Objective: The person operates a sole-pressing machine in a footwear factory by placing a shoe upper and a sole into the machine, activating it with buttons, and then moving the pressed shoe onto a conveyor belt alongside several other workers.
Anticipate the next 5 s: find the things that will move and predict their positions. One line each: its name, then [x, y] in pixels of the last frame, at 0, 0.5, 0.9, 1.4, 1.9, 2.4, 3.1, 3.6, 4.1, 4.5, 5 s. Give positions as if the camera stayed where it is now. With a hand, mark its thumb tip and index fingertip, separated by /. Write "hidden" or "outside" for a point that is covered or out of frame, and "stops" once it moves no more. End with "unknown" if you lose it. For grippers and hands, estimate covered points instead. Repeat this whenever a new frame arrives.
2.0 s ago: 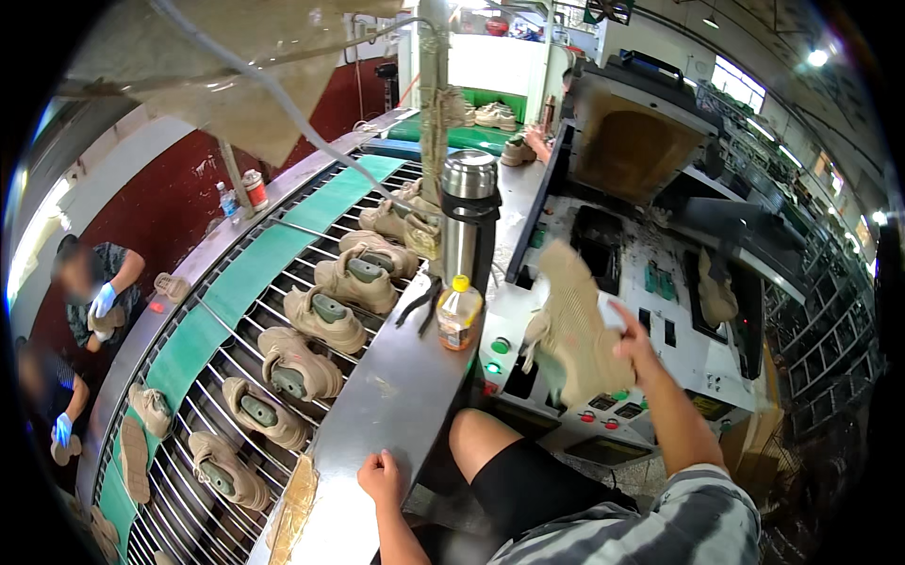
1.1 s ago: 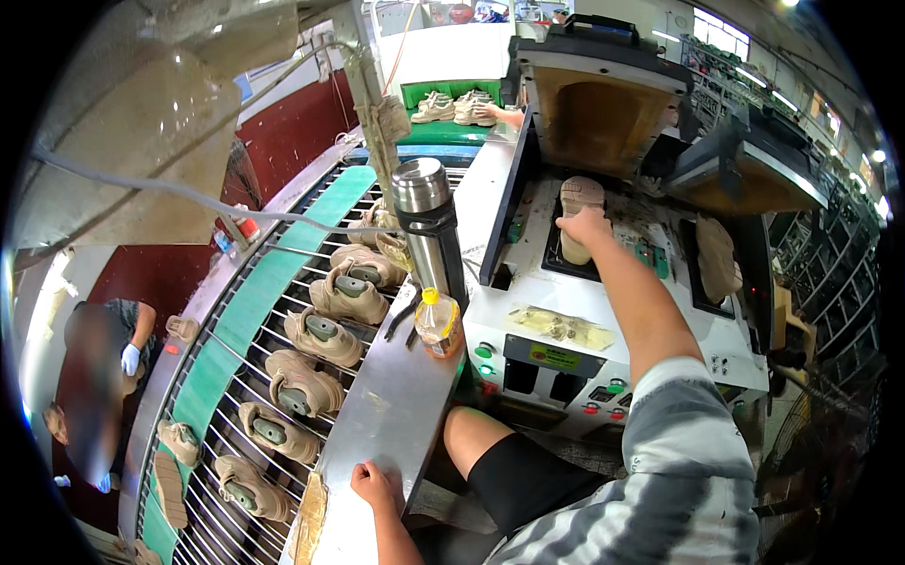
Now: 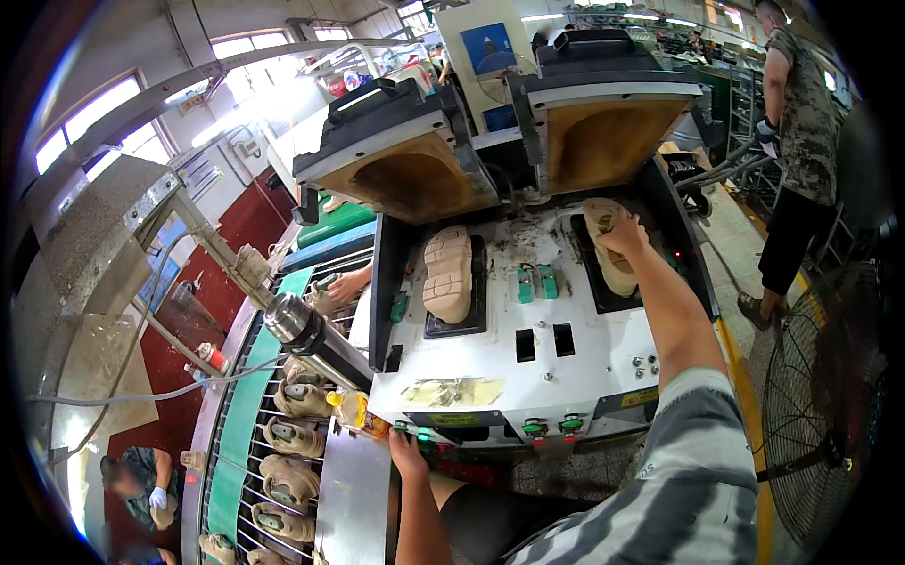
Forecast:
beige knit sneaker: [611, 244] [611, 242] [670, 265] [416, 458] outside outside outside stops
beige knit sneaker: outside outside outside outside outside outside outside outside outside outside [489, 440]
left hand: [393, 435]/[398, 426] [468, 469]/[466, 467] [468, 473]/[468, 470] [405, 531]/[389, 491] outside outside outside outside outside outside [472, 516]/[480, 505]
right hand: [599, 241]/[620, 211] [605, 240]/[628, 207] [661, 273]/[704, 254] [454, 458]/[430, 425] outside [353, 533]/[353, 532] [367, 538]/[364, 539] [365, 543]/[362, 544] [361, 546]/[359, 547] outside [516, 432]/[471, 439]

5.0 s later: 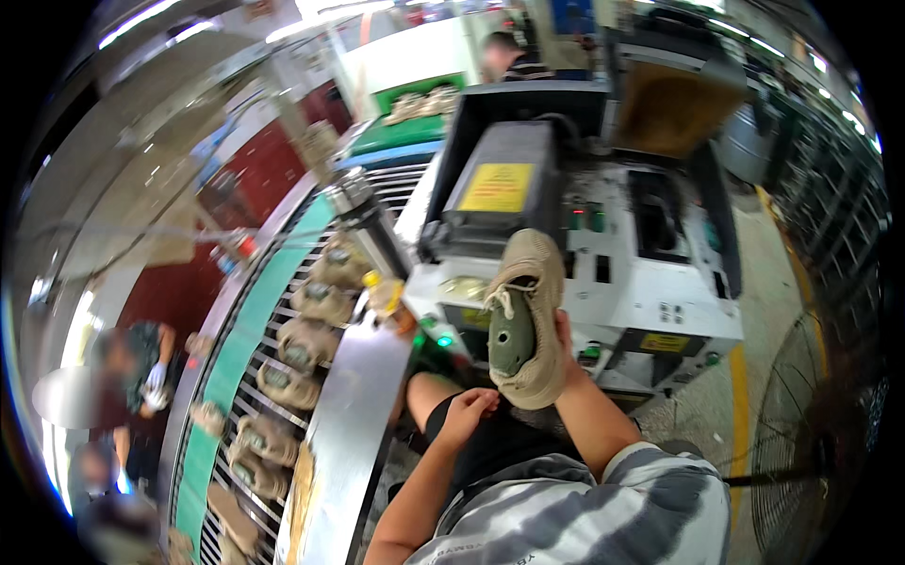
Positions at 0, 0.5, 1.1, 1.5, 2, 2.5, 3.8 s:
beige knit sneaker: [527, 318] [695, 192] [673, 207] [670, 208] [670, 208] hidden hidden
left hand: [488, 399]/[496, 393] [519, 402]/[519, 399] [531, 399]/[529, 395] [607, 374]/[605, 376] [568, 380]/[586, 390] [561, 387]/[560, 389] [562, 382]/[567, 381]
right hand: [557, 307]/[516, 304] [688, 187]/[711, 159] [676, 227]/[690, 211] [717, 366]/[714, 376] [554, 380]/[555, 386] [529, 378]/[531, 381] [525, 384]/[532, 380]

